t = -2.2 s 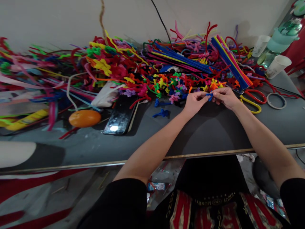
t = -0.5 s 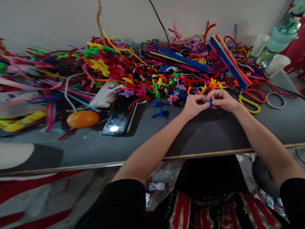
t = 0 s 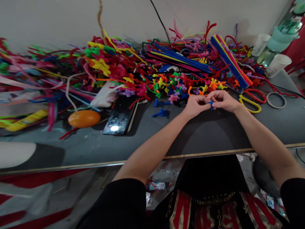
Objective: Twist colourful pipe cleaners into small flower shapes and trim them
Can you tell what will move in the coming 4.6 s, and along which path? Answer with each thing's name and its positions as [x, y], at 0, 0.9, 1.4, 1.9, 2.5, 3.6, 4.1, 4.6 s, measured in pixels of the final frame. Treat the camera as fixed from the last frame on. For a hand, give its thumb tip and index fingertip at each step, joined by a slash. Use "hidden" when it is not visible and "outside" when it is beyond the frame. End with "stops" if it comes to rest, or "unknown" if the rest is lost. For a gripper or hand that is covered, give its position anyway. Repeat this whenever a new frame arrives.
blue pipe cleaner flower: [212, 104] [206, 94] [208, 91] [205, 93] [206, 92] [205, 94] stops
left hand: [216, 106]/[210, 106] [205, 94]/[204, 94] [212, 95]/[207, 90] [210, 94]/[207, 91] [207, 95]/[207, 88] [205, 94]/[206, 93] stops
right hand: [211, 106]/[206, 100] [206, 98]/[204, 96] [206, 94]/[209, 97] [207, 96]/[206, 99] [207, 93]/[205, 90] [207, 95]/[204, 95] stops

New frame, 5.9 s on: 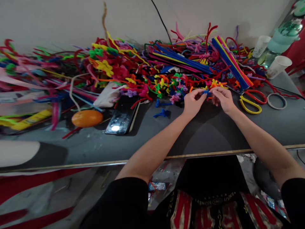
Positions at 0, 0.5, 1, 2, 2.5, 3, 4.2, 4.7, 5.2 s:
right hand: [210, 90]/[209, 94] [207, 94]/[208, 95] stops

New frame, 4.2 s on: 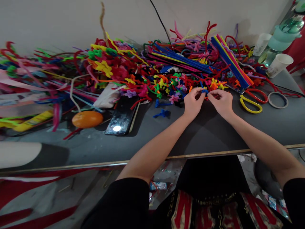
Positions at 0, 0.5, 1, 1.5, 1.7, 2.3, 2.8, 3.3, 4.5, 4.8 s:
right hand: [208, 95]/[207, 95] [208, 95]/[207, 95] [208, 94]/[206, 93] [207, 94]/[206, 94] [209, 93]/[207, 94] [210, 93]/[208, 95] [208, 92]/[211, 96] [211, 87]/[209, 87] unknown

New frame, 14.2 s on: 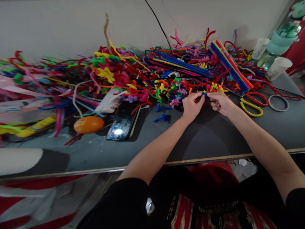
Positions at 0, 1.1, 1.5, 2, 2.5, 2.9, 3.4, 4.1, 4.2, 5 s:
blue pipe cleaner flower: [204, 94] [204, 94] [204, 92] [210, 96] [208, 98] [207, 99] [209, 98] [205, 94] [204, 93] [196, 89]
left hand: [204, 95]/[205, 97] [203, 95]/[203, 95] [202, 91]/[203, 94] [207, 98]/[209, 94] [208, 99]/[209, 94] [208, 98]/[206, 90] [208, 99]/[208, 93] [206, 95]/[203, 93] [205, 94]/[203, 94] [198, 90]/[201, 97]
right hand: [204, 94]/[208, 96] [201, 97]/[205, 98] [208, 94]/[207, 92] [211, 99]/[209, 101] [209, 104]/[208, 106] [211, 103]/[208, 104] [213, 104]/[209, 105] [206, 100]/[203, 90] [205, 100]/[203, 89] [210, 94]/[207, 89]

